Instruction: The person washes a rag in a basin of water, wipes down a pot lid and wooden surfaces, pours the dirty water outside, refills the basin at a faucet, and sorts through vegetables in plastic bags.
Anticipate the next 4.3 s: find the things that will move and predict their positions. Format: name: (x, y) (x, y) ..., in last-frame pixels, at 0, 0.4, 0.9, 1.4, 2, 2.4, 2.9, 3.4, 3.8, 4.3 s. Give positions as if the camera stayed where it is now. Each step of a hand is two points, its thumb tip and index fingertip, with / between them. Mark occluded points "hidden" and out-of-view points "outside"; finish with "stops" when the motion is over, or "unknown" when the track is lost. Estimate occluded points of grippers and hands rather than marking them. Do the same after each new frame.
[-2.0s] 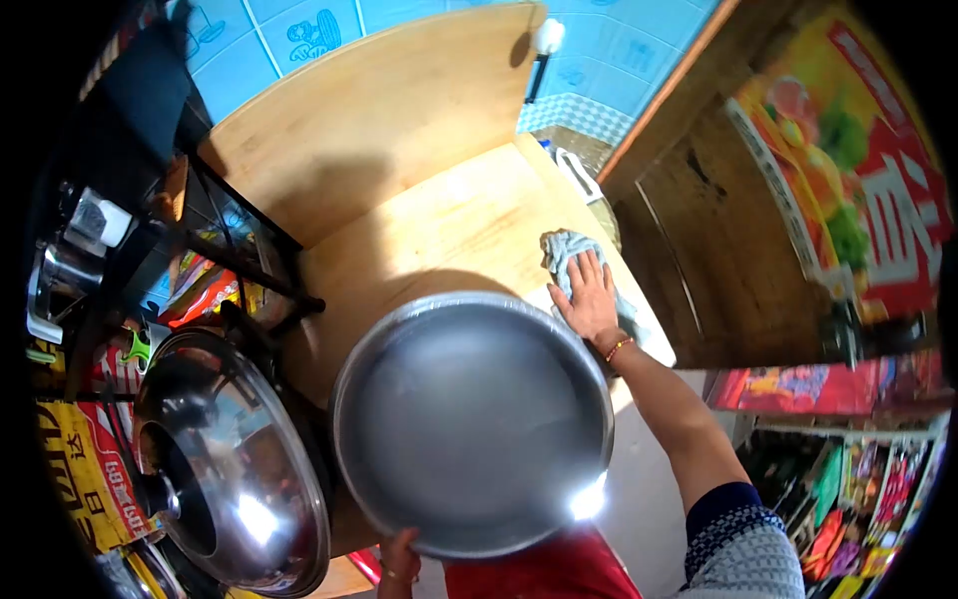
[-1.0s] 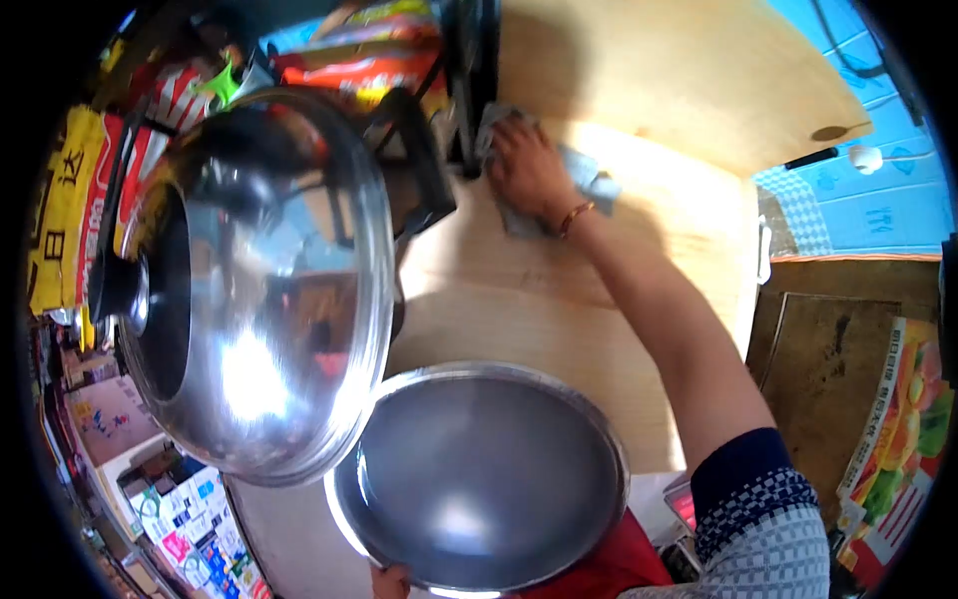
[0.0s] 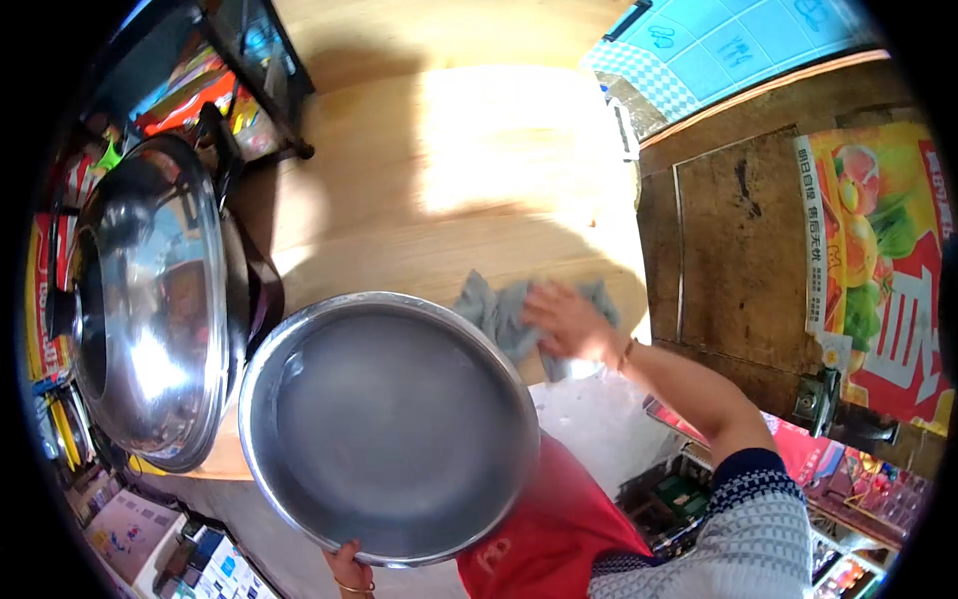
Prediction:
stainless steel basin: (389, 428) (409, 391) (405, 435) (333, 591) outside hidden hidden hidden hidden hidden
gray-blue rag: (533, 320) (559, 172) (532, 201) (532, 201) hidden hidden hidden hidden hidden hidden
left hand: (355, 546)/(330, 515) (370, 519)/(347, 491) (383, 533)/(369, 507) outside outside outside unknown
right hand: (542, 339)/(525, 315) (559, 137)/(562, 120) (497, 313)/(498, 296) (347, 536)/(340, 532) outside unknown

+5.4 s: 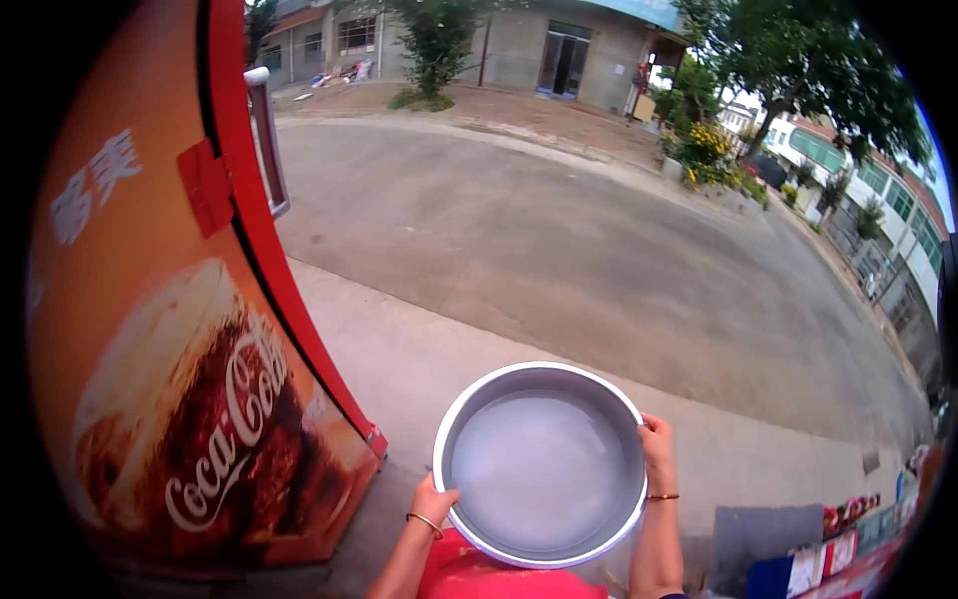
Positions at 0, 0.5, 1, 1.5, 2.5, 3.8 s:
stainless steel basin: (540, 464) (453, 278) (373, 214) (302, 182) (213, 171) (178, 172)
left hand: (456, 493)/(453, 480) (403, 311)/(401, 307) (343, 232)/(340, 233) (281, 194)/(279, 196) (200, 179)/(199, 180) (168, 176)/(168, 178)
right hand: (634, 435)/(628, 423) (515, 245)/(510, 242) (410, 189)/(407, 189) (329, 161)/(328, 163) (230, 158)/(231, 159) (191, 161)/(192, 162)

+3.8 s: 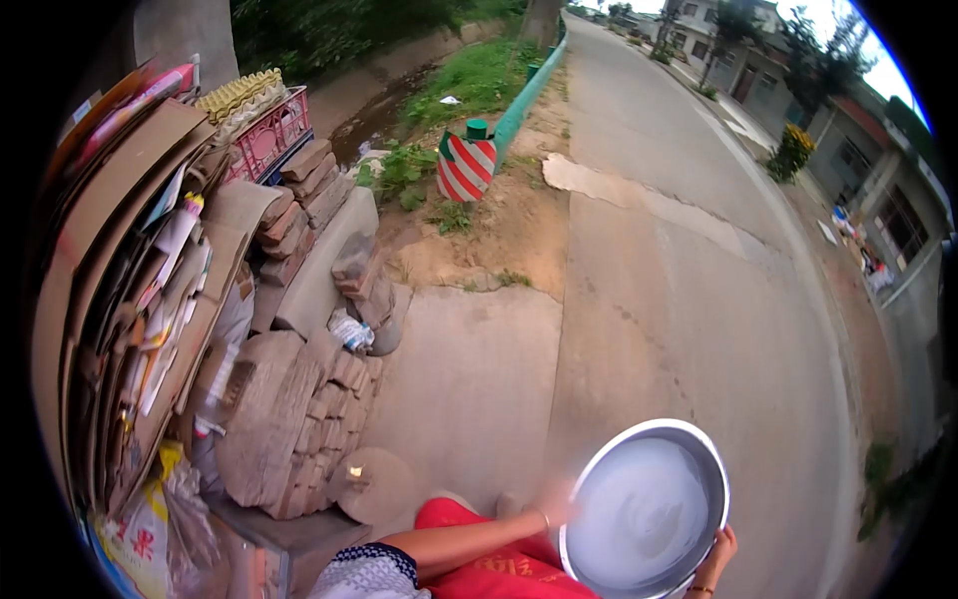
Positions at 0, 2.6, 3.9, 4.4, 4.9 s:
stainless steel basin: (645, 512) outside hidden hidden hidden
left hand: (581, 504)/(582, 485) outside unknown
right hand: (719, 531)/(720, 521) outside unknown

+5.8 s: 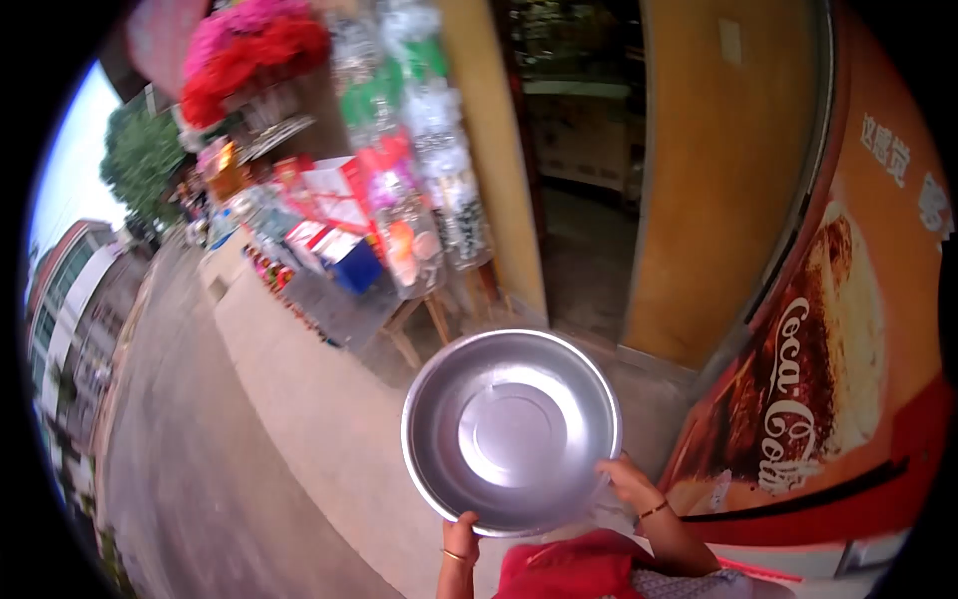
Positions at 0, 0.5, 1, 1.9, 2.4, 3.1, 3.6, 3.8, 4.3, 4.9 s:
stainless steel basin: (510, 431) (570, 216) (617, 148) (572, 90) (524, 88) (461, 96) (427, 98) (415, 103) (394, 109) (374, 117)
left hand: (474, 516)/(466, 497) (532, 251)/(534, 249) (585, 161)/(586, 164) (560, 97)/(561, 99) (522, 94)/(523, 95) (461, 101)/(461, 101) (427, 103)/(427, 104) (415, 108)/(414, 108) (391, 114)/(392, 116) (375, 123)/(375, 123)
right hand: (591, 465)/(585, 458) (605, 232)/(604, 234) (636, 163)/(640, 162) (591, 95)/(591, 95) (543, 88)/(542, 89) (477, 93)/(477, 94) (440, 94)/(441, 95) (428, 100)/(428, 100) (404, 104)/(404, 105) (381, 110)/(382, 111)

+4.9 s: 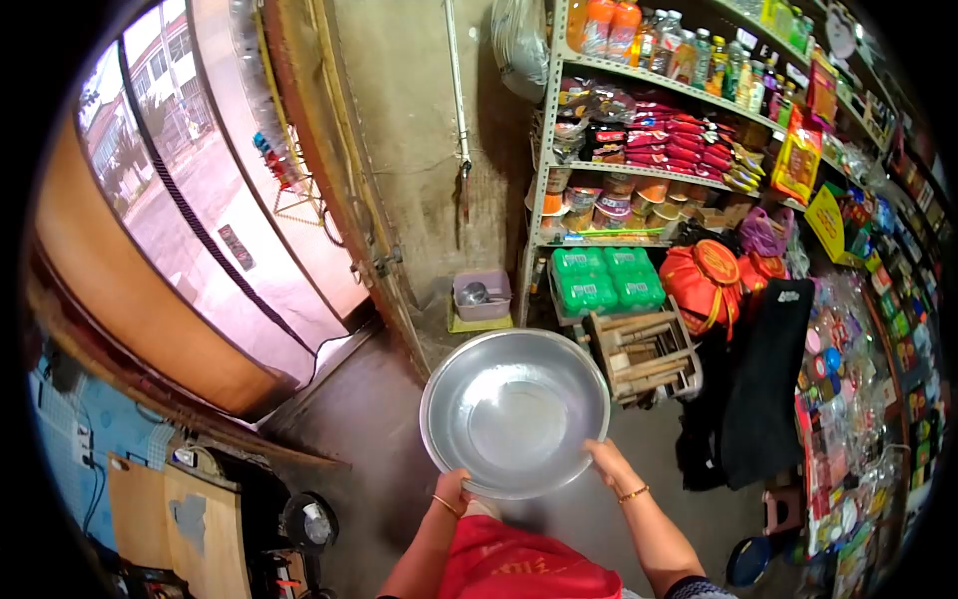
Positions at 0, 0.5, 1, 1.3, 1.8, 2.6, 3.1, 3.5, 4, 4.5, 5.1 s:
stainless steel basin: (515, 413) (479, 265) (474, 240) (471, 232) stops
left hand: (472, 478)/(476, 471) (459, 311)/(461, 313) (461, 266)/(460, 271) (455, 260)/(453, 261) (454, 259)/(452, 262) (451, 256)/(449, 261) (450, 260)/(448, 266) stops
right hand: (585, 447)/(581, 451) (518, 239)/(532, 234) (464, 164)/(467, 152) (484, 165)/(493, 160) (499, 252)/(499, 259) (496, 244)/(496, 247) (497, 247)/(497, 251) (496, 248)/(497, 250) (496, 244)/(497, 246) (496, 245)/(497, 247) (499, 255)/(499, 257)

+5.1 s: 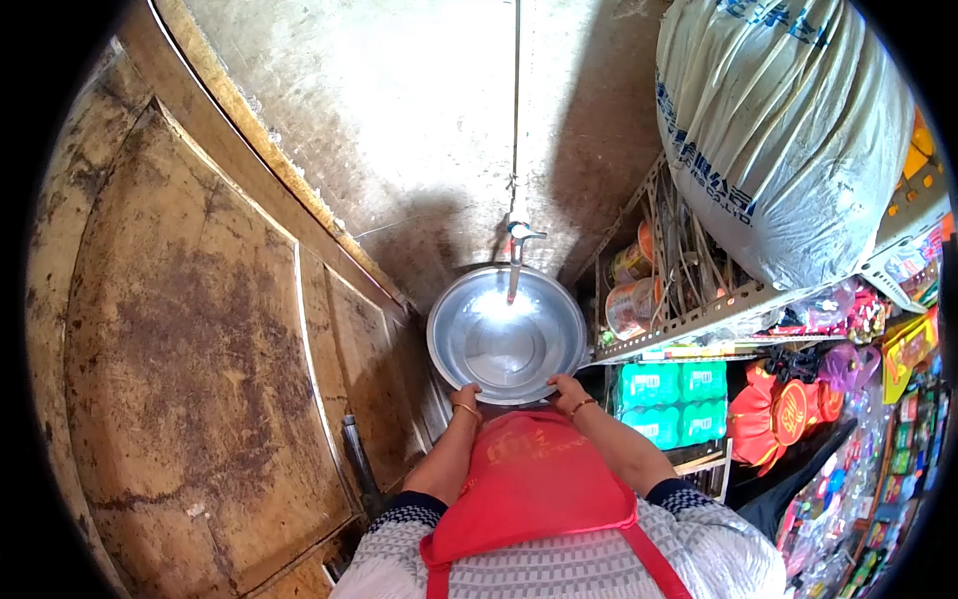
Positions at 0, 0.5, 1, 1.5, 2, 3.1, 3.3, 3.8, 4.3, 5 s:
stainless steel basin: (506, 334) (505, 335) (498, 333) (487, 345) (495, 358) (504, 380) stops
left hand: (477, 387)/(469, 384) (473, 389)/(467, 384) (464, 384)/(460, 379) (449, 389)/(445, 380) (462, 409)/(459, 399) (475, 440)/(467, 435) (474, 438)/(466, 434) (480, 434)/(473, 434) (479, 430)/(472, 437) (480, 440)/(472, 443)
right hand: (548, 381)/(547, 377) (547, 380)/(546, 377) (534, 383)/(536, 377) (552, 320)/(571, 307) (522, 306)/(532, 304) (521, 300)/(522, 298) (521, 301)/(522, 297) (522, 317)/(524, 304) (524, 312)/(525, 311) (517, 327)/(525, 321)

